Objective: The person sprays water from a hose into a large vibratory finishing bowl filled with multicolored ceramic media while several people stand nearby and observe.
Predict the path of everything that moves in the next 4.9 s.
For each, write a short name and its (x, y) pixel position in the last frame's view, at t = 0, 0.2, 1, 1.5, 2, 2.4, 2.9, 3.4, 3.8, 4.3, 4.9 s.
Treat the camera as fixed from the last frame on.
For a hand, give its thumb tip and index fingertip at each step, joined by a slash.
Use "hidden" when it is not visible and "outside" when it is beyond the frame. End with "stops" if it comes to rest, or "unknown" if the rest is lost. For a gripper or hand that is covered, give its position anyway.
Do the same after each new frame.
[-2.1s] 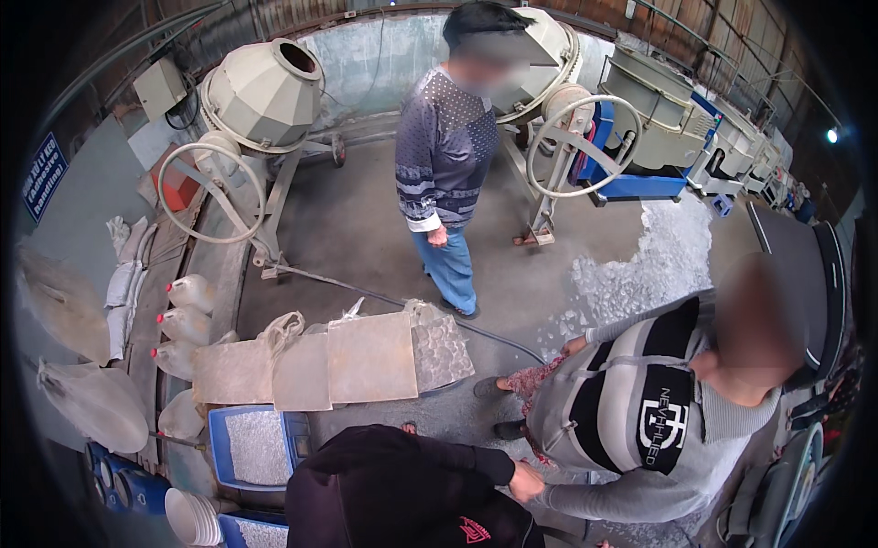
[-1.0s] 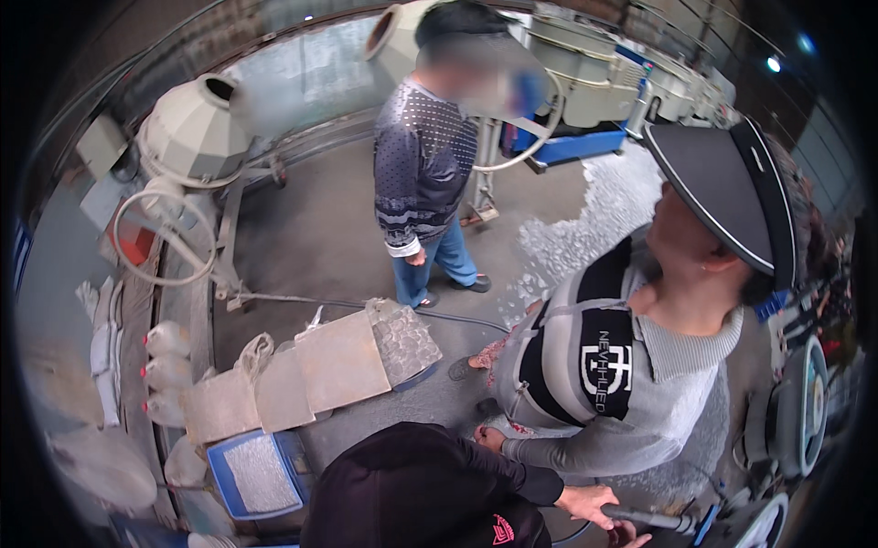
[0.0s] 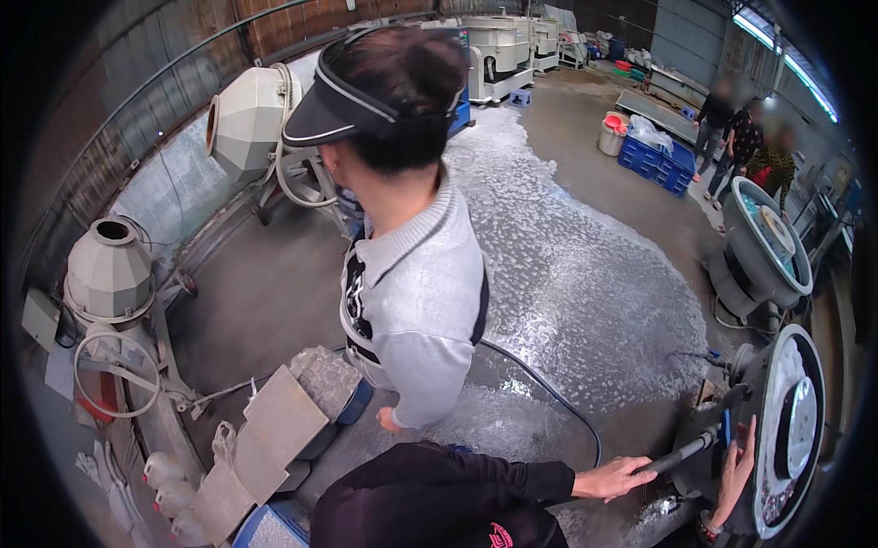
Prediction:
dark gray water hose with blue valve: (672, 459) (676, 454) (707, 400) (718, 450) (743, 512) (766, 485) (778, 459) (771, 475) (767, 497) (756, 500) (774, 498)
left hand: (655, 470)/(648, 473) (664, 460)/(655, 467) (694, 406)/(701, 382) (703, 469)/(716, 439) (728, 543)/(744, 504) (755, 518)/(765, 483) (780, 478)/(779, 453) (774, 498)/(774, 473) (765, 525)/(768, 502) (741, 536)/(741, 532) (755, 535)/(757, 530)
right hand: (738, 442)/(749, 417) (729, 410)/(731, 403) (741, 367)/(743, 372) (767, 422)/(762, 419) (794, 473)/(783, 468) (800, 450)/(789, 459) (796, 419)/(792, 421) (784, 430)/(781, 433) (783, 453)/(781, 452) (781, 451)/(780, 452) (790, 453)/(789, 442)

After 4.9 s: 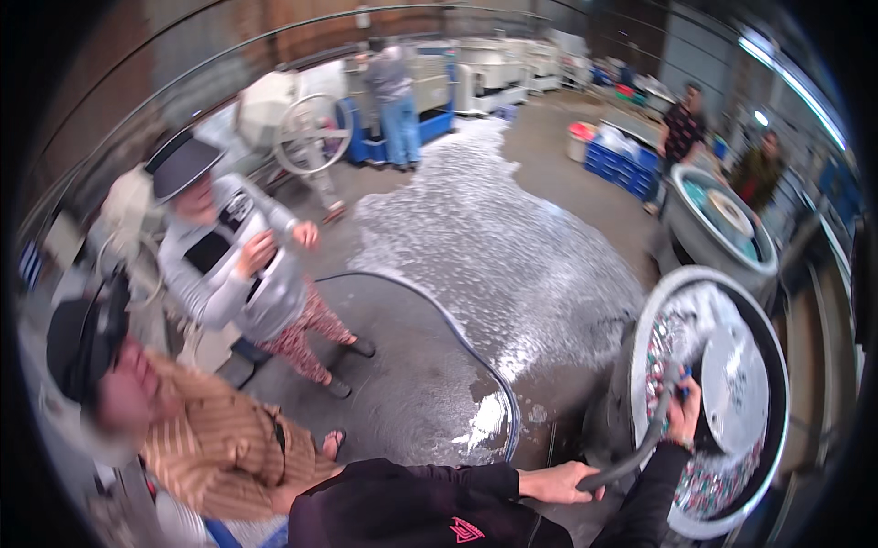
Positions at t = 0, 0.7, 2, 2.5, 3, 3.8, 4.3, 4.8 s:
dark gray water hose with blue valve: (645, 447) (658, 479) (601, 455) (624, 476) (637, 494) (624, 484) (628, 485) (617, 493)
left hand: (588, 496)/(596, 491) (625, 528)/(629, 523) (580, 514)/(576, 510) (604, 524)/(594, 521) (606, 541)/(610, 519) (580, 535)/(606, 499) (579, 535)/(607, 499) (572, 543)/(595, 512)
right hand: (679, 378)/(675, 363) (685, 425)/(691, 407) (642, 375)/(639, 372) (669, 401)/(665, 397) (674, 428)/(672, 421) (674, 407)/(668, 407) (674, 419)/(668, 416) (667, 424)/(662, 418)

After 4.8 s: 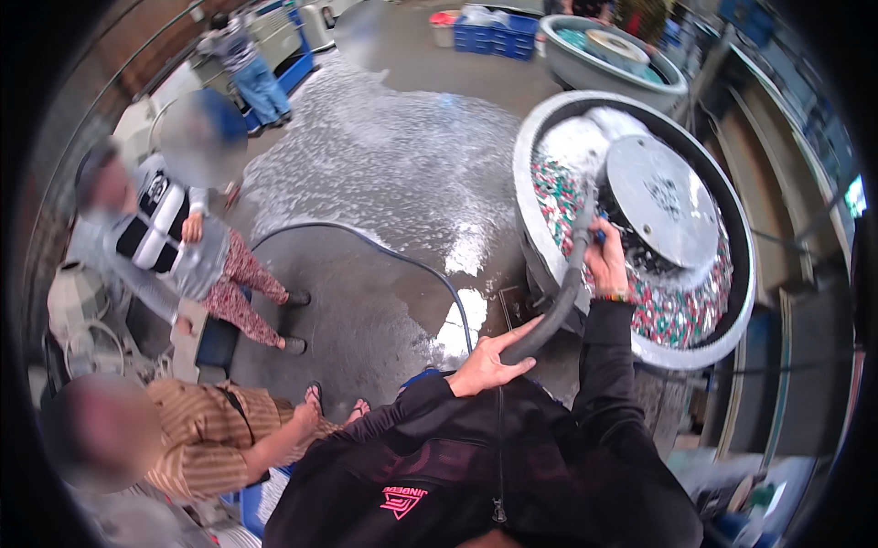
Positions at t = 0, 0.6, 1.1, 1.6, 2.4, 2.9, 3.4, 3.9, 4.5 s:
dark gray water hose with blue valve: (564, 299) (566, 301) (584, 293) (632, 331) (603, 295) (613, 290) (624, 290) (602, 258) (684, 318)
left hand: (532, 361)/(540, 316) (547, 360)/(549, 314) (567, 337)/(568, 293) (614, 342)/(627, 306) (582, 319)/(590, 303) (603, 309)/(600, 295) (608, 305)/(607, 281) (606, 312)/(612, 297) (655, 357)/(663, 349)
right hand: (594, 222)/(587, 219) (592, 217)/(586, 214) (603, 218)/(594, 217) (664, 299)/(659, 300) (629, 245)/(628, 245) (628, 240)/(630, 234) (633, 253)/(645, 231) (628, 192)/(622, 196) (714, 258)/(709, 254)

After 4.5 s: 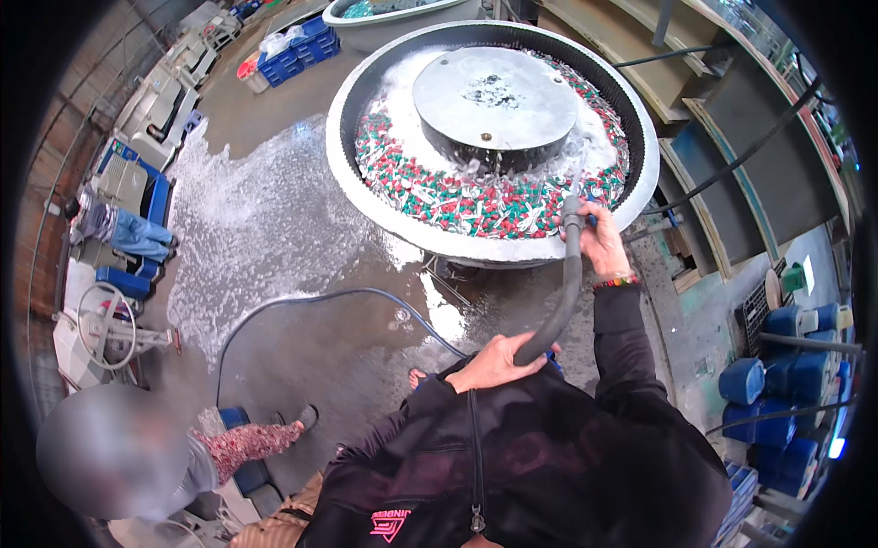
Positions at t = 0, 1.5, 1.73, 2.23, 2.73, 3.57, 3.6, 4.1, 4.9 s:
dark gray water hose with blue valve: (568, 296) (393, 247) (381, 242) (399, 246) (415, 252) (406, 255) (409, 262) (426, 250) (476, 264)
left hand: (546, 362)/(553, 346) (383, 314)/(383, 307) (376, 319)/(377, 310) (386, 318)/(388, 312) (389, 317)/(391, 310) (402, 323)/(404, 320) (404, 323)/(406, 320) (434, 316)/(435, 313) (468, 314)/(469, 310)
right hand: (582, 207)/(576, 200) (387, 167)/(386, 166) (373, 157)/(376, 149) (392, 161)/(390, 158) (416, 179)/(412, 185) (405, 183)/(406, 175) (407, 182)/(407, 178) (415, 176)/(412, 171) (494, 200)/(490, 203)

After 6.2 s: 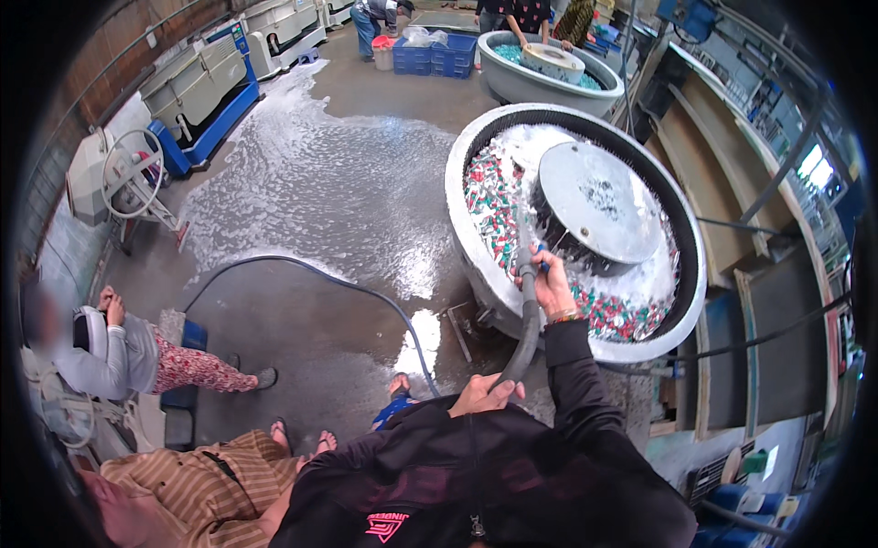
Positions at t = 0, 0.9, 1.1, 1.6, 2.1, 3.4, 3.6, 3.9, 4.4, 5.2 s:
dark gray water hose with blue valve: (530, 326) (498, 309) (501, 299) (494, 296) (550, 348) (511, 284) (494, 295) (469, 311) (423, 321) (442, 337)
left hand: (512, 382)/(518, 396) (466, 349)/(471, 365) (473, 368)/(471, 368) (466, 354)/(465, 353) (513, 385)/(510, 381) (490, 346)/(493, 361) (476, 334)/(478, 354) (431, 352)/(435, 363) (394, 360)/(400, 376) (413, 371)/(416, 381)
right hand: (537, 254)/(529, 240) (521, 244)/(515, 242) (521, 225)/(517, 219) (519, 230)/(515, 229) (594, 302)/(591, 301) (528, 212)/(526, 208) (511, 230)/(508, 230) (516, 267)/(511, 266) (470, 259)/(464, 265) (494, 289)/(488, 292)

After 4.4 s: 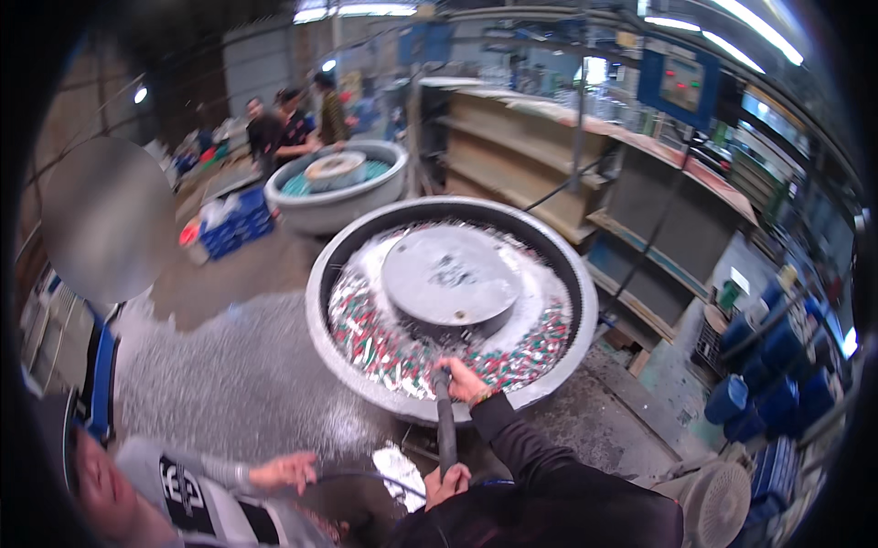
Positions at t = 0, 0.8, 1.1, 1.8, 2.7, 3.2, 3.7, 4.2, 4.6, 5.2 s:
dark gray water hose with blue valve: (446, 427) (469, 426) (480, 431) (473, 431) (517, 403) (450, 421) (442, 448) (451, 469) (483, 459) (522, 460)
left hand: (455, 465)/(467, 473) (476, 459)/(482, 466) (482, 463)/(477, 449) (485, 467)/(482, 463) (514, 440)/(510, 434) (474, 466)/(465, 455) (447, 497)/(442, 481) (454, 512)/(458, 497) (478, 505)/(483, 490) (536, 500)/(528, 490)
right hand: (438, 362)/(437, 369) (473, 369)/(470, 374) (483, 367)/(480, 371) (464, 375)/(463, 376) (517, 347)/(513, 350) (422, 357)/(420, 358) (420, 382)/(418, 383) (446, 396)/(450, 381) (505, 416)/(498, 402) (535, 389)/(532, 378)

